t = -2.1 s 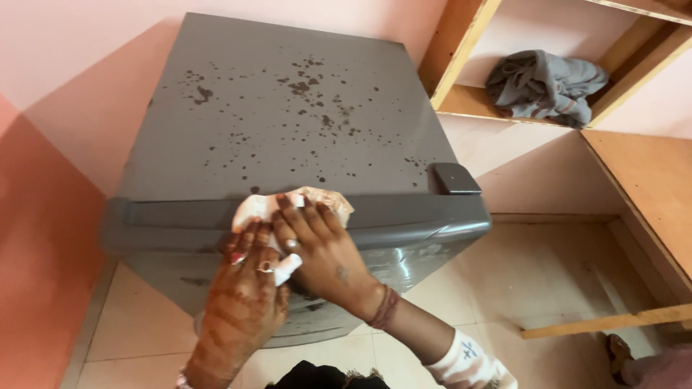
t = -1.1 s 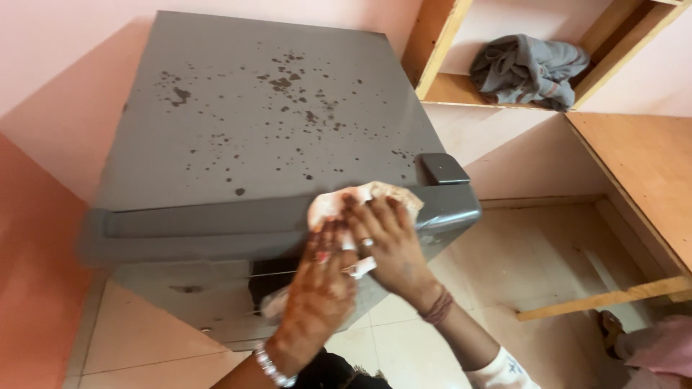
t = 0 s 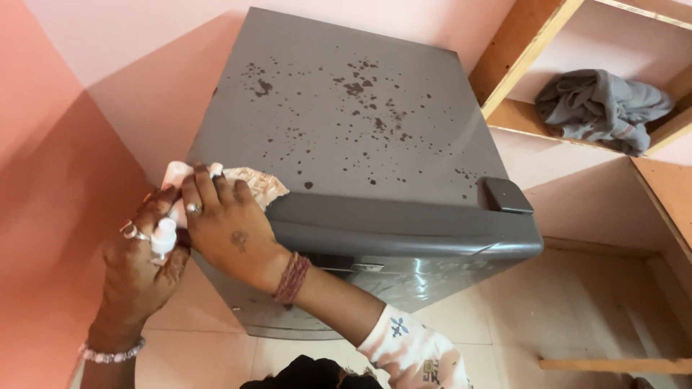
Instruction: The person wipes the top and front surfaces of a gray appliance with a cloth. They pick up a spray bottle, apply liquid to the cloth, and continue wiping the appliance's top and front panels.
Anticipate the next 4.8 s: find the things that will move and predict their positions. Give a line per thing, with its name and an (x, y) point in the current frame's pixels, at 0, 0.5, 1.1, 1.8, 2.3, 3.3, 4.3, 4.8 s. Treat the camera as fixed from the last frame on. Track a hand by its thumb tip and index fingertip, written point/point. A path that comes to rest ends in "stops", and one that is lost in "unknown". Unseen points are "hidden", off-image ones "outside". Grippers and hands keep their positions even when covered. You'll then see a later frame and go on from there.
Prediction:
white and peach patterned cloth: (222, 187) (227, 200) (221, 181) (240, 211) (218, 197) (227, 191) (291, 210) (332, 218)
small clear spray bottle with white nozzle: (162, 244) (200, 275) (162, 251) (229, 287) (177, 263) (188, 251) (278, 275) (312, 277)
left hand: (181, 235)/(170, 193) (219, 263)/(178, 220) (181, 240)/(175, 233) (243, 270)/(219, 245) (193, 256)/(173, 220) (203, 253)/(174, 200) (279, 266)/(274, 239) (310, 263)/(315, 257)
right hand: (194, 225)/(194, 176) (211, 237)/(196, 196) (179, 219)/(173, 177) (237, 252)/(208, 209) (191, 229)/(171, 187) (205, 228)/(179, 180) (284, 251)/(261, 208) (318, 255)/(309, 214)

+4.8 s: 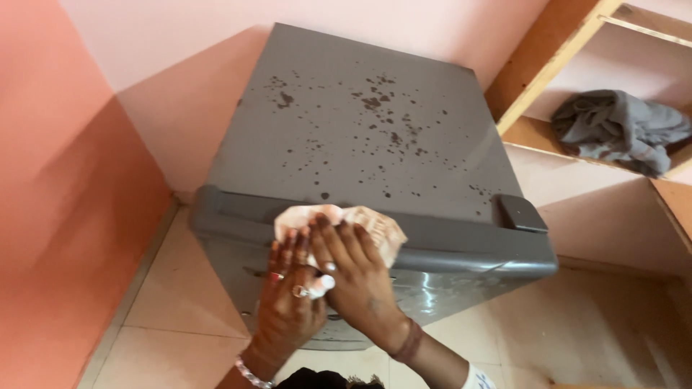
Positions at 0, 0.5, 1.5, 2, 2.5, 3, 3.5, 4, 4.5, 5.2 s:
white and peach patterned cloth: (339, 230) (477, 245) (500, 208) (504, 199) (510, 204) (530, 249) (474, 267) (505, 257) (429, 256) (274, 234)
small clear spray bottle with white nozzle: (318, 289) (453, 301) (538, 245) (541, 222) (551, 242) (534, 311) (454, 333) (495, 324) (413, 329) (246, 308)
left hand: (316, 274)/(321, 268) (443, 290)/(451, 259) (522, 259)/(518, 233) (531, 239)/(518, 220) (538, 254)/(530, 238) (509, 312)/(537, 270) (448, 332)/(459, 307) (487, 316)/(499, 280) (412, 318)/(408, 307) (256, 298)/(247, 278)
right hand: (324, 266)/(317, 226) (441, 279)/(455, 241) (511, 244)/(505, 211) (514, 236)/(513, 193) (516, 246)/(516, 228) (498, 282)/(537, 253) (432, 298)/(467, 263) (468, 282)/(501, 252) (390, 287)/(416, 253) (248, 267)/(237, 231)

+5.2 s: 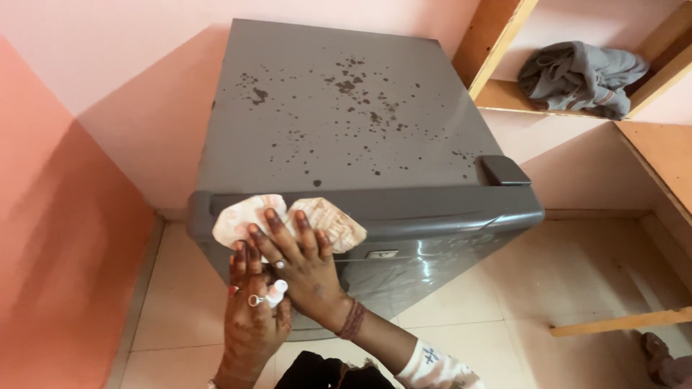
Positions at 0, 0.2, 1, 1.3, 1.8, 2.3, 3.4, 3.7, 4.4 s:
white and peach patterned cloth: (289, 224) (275, 221) (383, 234) (429, 231) (495, 217) (505, 218) (275, 213) (272, 215) (402, 219)
small clear spray bottle with white nozzle: (274, 296) (258, 292) (374, 299) (424, 295) (497, 275) (503, 281) (263, 287) (267, 288) (328, 292)
left hand: (281, 286)/(271, 268) (267, 287)/(257, 268) (376, 290)/(373, 289) (426, 287)/(420, 283) (488, 272)/(493, 245) (493, 276)/(501, 243) (269, 285)/(265, 270) (274, 286)/(269, 273) (342, 283)/(326, 270)
right hand: (267, 259)/(255, 225) (251, 255)/(239, 221) (364, 268)/(372, 227) (406, 261)/(426, 224) (463, 252)/(493, 212) (469, 247)/(505, 213) (260, 251)/(245, 216) (264, 249)/(247, 217) (376, 244)/(391, 207)

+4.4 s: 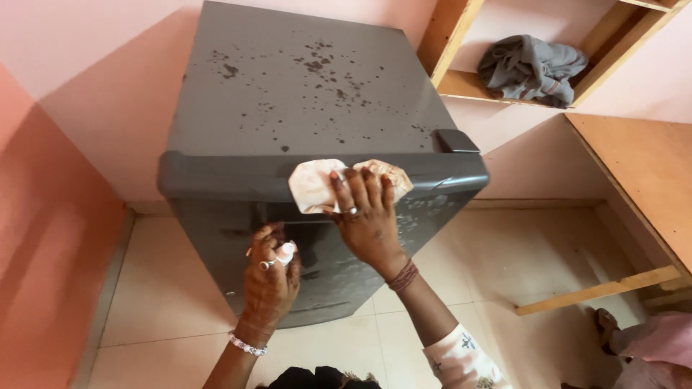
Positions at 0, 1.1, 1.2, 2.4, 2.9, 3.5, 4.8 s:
white and peach patterned cloth: (348, 184) (399, 181) (401, 180) (212, 167) (343, 172) (409, 169) (267, 182)
small clear spray bottle with white nozzle: (282, 256) (232, 283) (227, 284) (240, 254) (344, 244) hidden (226, 287)
left hand: (297, 248)/(279, 234) (241, 268)/(215, 255) (235, 268)/(213, 258) (250, 253)/(238, 235) (355, 242)/(354, 225) (396, 261)/(399, 244) (244, 285)/(219, 263)
right hand: (327, 210)/(336, 171) (377, 208)/(387, 172) (378, 207)/(387, 172) (200, 199)/(181, 154) (335, 195)/(324, 160) (399, 187)/(392, 158) (268, 205)/(229, 190)

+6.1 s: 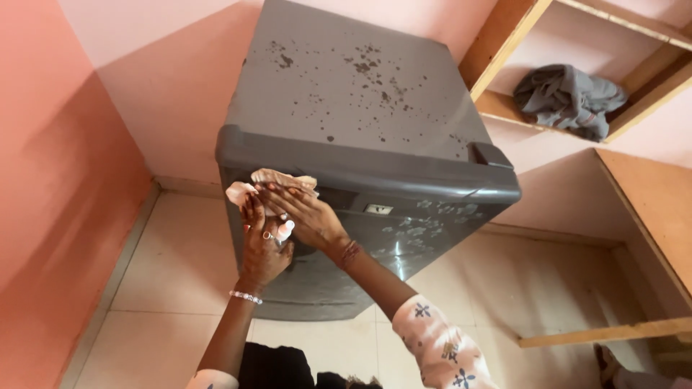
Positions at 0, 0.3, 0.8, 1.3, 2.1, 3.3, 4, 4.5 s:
white and peach patterned cloth: (270, 187) (316, 195) (360, 201) (266, 167) (452, 198) (244, 198) (405, 219) (406, 257)
small clear spray bottle with white nozzle: (283, 233) (316, 236) (351, 238) (267, 215) (431, 237) (245, 242) (389, 257) (384, 289)
left hand: (288, 237)/(282, 212) (316, 243)/(318, 220) (342, 232)/(346, 217) (268, 211)/(262, 195) (423, 222)/(444, 201) (249, 247)/(239, 226) (381, 247)/(393, 236) (375, 281)/(397, 269)
right hand: (285, 216)/(262, 194) (323, 224)/(312, 194) (349, 224)/(356, 197) (266, 197)/(249, 169) (422, 216)/(454, 197) (243, 220)/(226, 208) (388, 233)/(415, 224) (384, 264)/(414, 261)

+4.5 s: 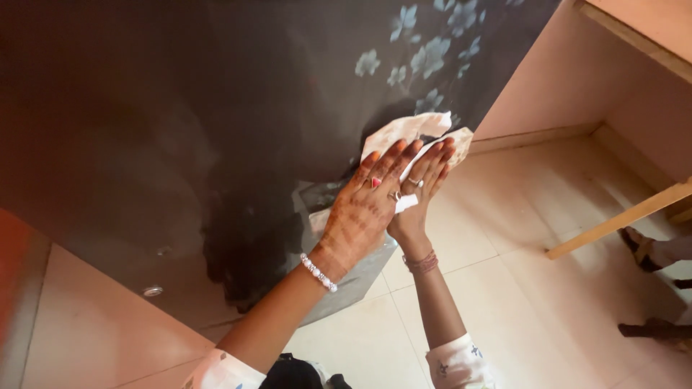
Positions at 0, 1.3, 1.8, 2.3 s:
white and peach patterned cloth: (417, 142) (436, 120) hidden hidden
small clear spray bottle with white nozzle: (401, 205) (419, 190) hidden hidden
left hand: (381, 199)/(411, 162) (401, 185)/(430, 151) unknown
right hand: (384, 175)/(431, 146) (405, 159)/(447, 127) unknown

